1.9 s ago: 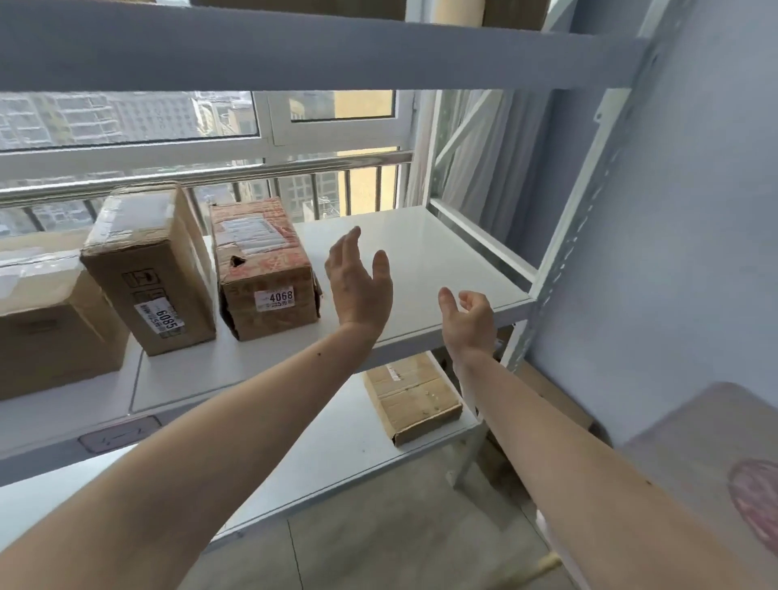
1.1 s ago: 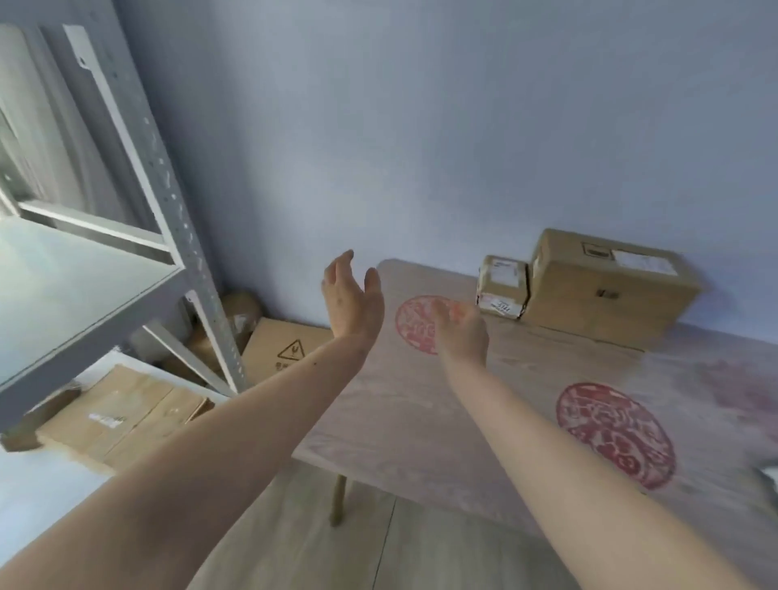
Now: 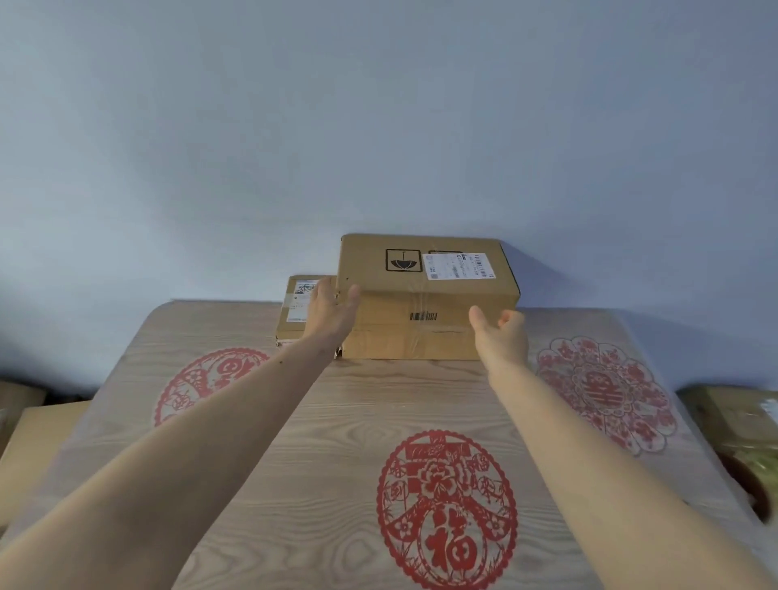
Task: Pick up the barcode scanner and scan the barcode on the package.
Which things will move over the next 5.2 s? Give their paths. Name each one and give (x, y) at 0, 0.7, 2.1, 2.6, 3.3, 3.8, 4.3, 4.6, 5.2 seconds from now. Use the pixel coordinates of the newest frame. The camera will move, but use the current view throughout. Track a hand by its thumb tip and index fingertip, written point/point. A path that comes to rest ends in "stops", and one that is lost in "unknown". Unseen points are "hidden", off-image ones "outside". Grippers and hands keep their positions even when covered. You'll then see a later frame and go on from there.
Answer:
large cardboard box with umbrella symbol (1042): (425, 296) (432, 301) (453, 378) (450, 391) (493, 429) (508, 440) stops
grey corded barcode scanner: (630, 483) (630, 483) (630, 483) (630, 483) (630, 483) (630, 483) (624, 513) (615, 508) (623, 452)
left hand: (356, 282)/(332, 276) (377, 287)/(360, 292) (405, 350)/(366, 324) (414, 367)/(374, 350) (473, 431)/(447, 439) (512, 414)/(448, 378) (615, 422)/(570, 368) (595, 420)/(563, 371) (589, 408)/(553, 369)
right hand: (475, 306)/(505, 307) (506, 288)/(525, 293) (496, 375)/(504, 380) (504, 369)/(509, 373) (546, 387)/(552, 391) (582, 409)/(594, 397) (617, 518)/(634, 514) (608, 530)/(628, 529) (639, 478)/(636, 474)

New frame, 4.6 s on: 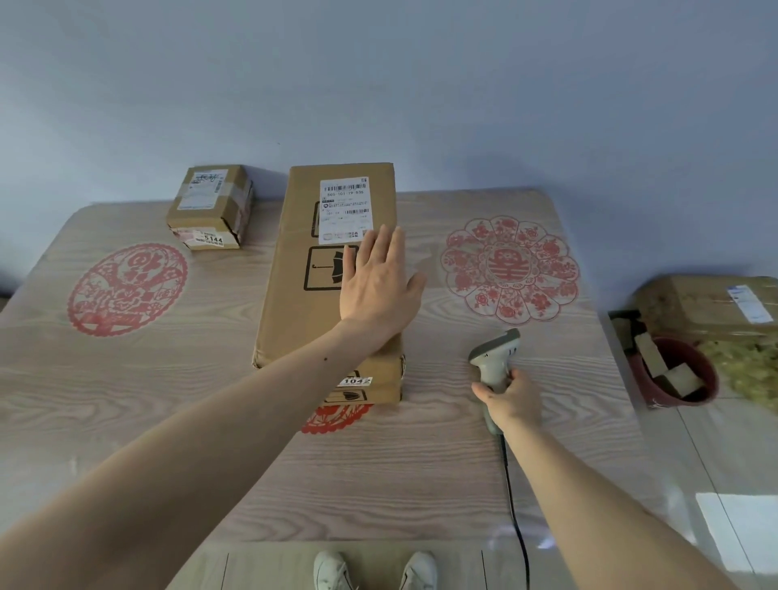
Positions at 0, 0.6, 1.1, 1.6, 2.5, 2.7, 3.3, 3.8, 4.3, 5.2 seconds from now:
grey corded barcode scanner: (495, 371) (483, 312) (377, 215) (330, 213) (333, 214) (336, 212) (425, 208) (493, 300) (488, 324) (488, 306)
left hand: (419, 267)/(395, 222) (405, 252)/(382, 219) (319, 232)/(301, 208) (310, 242)/(280, 221) (309, 241)/(277, 222) (309, 241)/(276, 222) (335, 215)/(308, 184) (403, 222)/(387, 189) (403, 224)/(389, 192) (329, 238)/(279, 202)
right hand: (468, 383)/(493, 384) (469, 325)/(469, 322) (371, 183)/(371, 217) (330, 178)/(329, 215) (335, 171)/(336, 216) (340, 169)/(338, 215) (430, 176)/(428, 222) (474, 298)/(490, 309) (465, 332)/(490, 334) (364, 218)/(396, 241)

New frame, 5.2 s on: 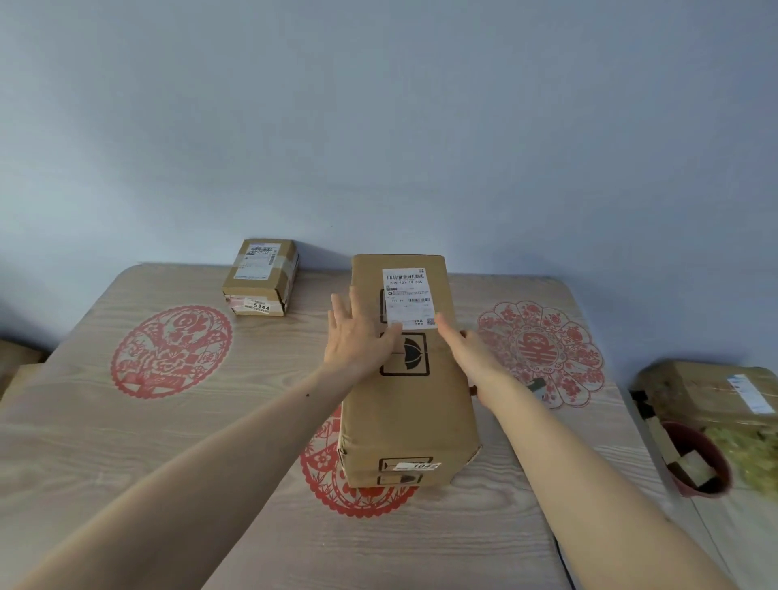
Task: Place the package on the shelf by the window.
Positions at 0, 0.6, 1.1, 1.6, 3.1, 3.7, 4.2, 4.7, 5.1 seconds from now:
large cardboard box with umbrella symbol (1042): (405, 371) (342, 365) (71, 443) outside hidden hidden hidden hidden hidden
left hand: (400, 324)/(353, 288) (315, 345)/(279, 318) outside unknown
right hand: (435, 309)/(450, 326) (356, 320)/(368, 324) (40, 377)/(108, 364) outside unknown

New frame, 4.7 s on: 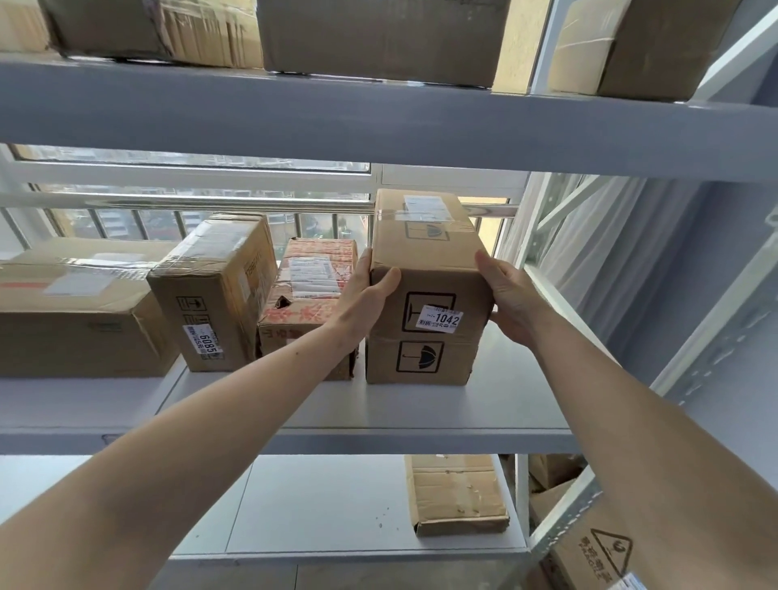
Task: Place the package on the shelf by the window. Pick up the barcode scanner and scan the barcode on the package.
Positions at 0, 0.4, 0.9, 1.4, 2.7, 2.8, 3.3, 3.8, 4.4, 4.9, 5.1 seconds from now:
large cardboard box with umbrella symbol (1042): (428, 286) (428, 288) (421, 301) (421, 301) hidden hidden hidden hidden hidden hidden hidden
left hand: (406, 266)/(381, 244) (395, 267)/(361, 249) (444, 334)/(383, 313) outside/(727, 552) unknown
right hand: (472, 248)/(465, 258) (483, 250)/(473, 269) (570, 341)/(563, 344) outside unknown

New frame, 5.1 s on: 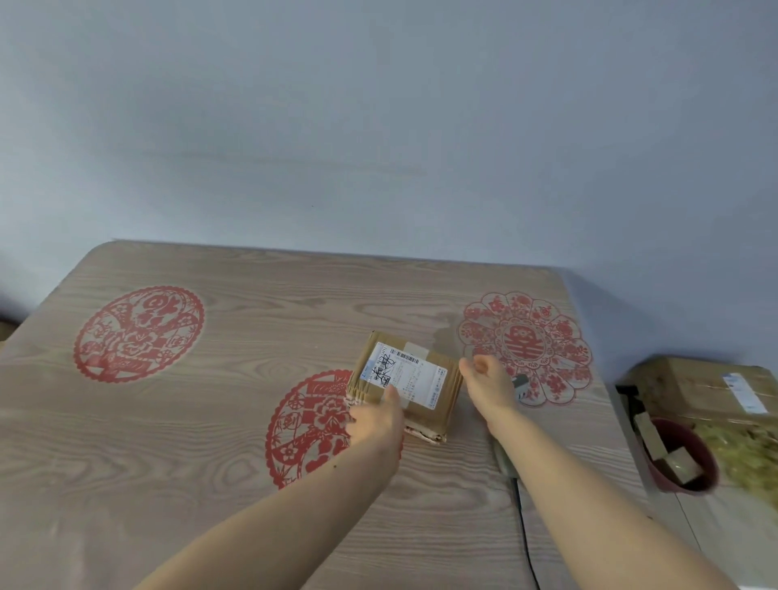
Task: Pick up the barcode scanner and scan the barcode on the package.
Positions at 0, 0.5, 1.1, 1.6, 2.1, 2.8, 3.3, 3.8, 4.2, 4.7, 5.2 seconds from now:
small taped cardboard box (5144): (406, 384) (408, 386) (408, 392) (418, 401) (426, 400) (427, 400) (425, 400) (426, 388) (425, 379) (426, 380) (419, 382)
grey corded barcode scanner: (509, 417) (504, 416) (506, 421) (479, 410) (425, 429) (426, 430) (441, 424) (526, 420) (525, 428) stops
left hand: (388, 387)/(358, 413) (386, 381)/(366, 370) (392, 393)/(361, 383) (393, 410)/(370, 403) (391, 409)/(374, 396) (389, 408)/(374, 396) (388, 404)/(373, 393) (384, 381)/(366, 374) (382, 357)/(359, 360) (382, 357)/(361, 368) (408, 380)/(393, 394)
right hand: (463, 359)/(475, 356) (484, 413)/(511, 411) (492, 423)/(503, 416) (448, 407)/(460, 407) (398, 426)/(406, 430) (398, 425)/(407, 433) (413, 418)/(423, 426) (508, 407)/(511, 418) (500, 435)/(517, 439) (505, 417)/(547, 428) (469, 359)/(481, 352)

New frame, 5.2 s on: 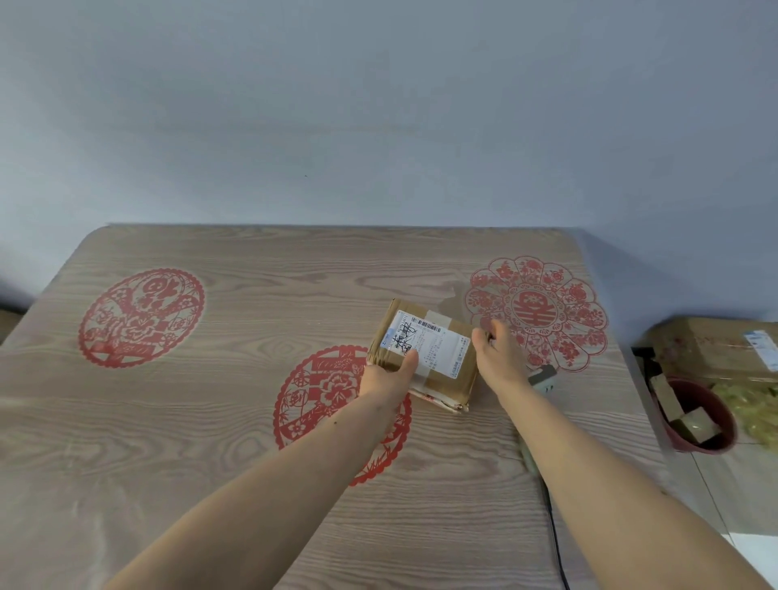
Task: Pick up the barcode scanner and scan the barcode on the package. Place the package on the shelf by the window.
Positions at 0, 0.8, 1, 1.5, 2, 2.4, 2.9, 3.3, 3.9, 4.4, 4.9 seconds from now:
small taped cardboard box (5144): (425, 354) (365, 355) (299, 346) outside outside outside outside outside outside outside outside
left hand: (413, 353)/(399, 368) (365, 374)/(344, 373) (298, 368)/(280, 368) outside outside outside outside outside outside outside outside
right hand: (476, 328)/(489, 321) (398, 353)/(412, 356) (330, 342)/(350, 344) outside/(25, 387) outside outside outside outside outside outside outside

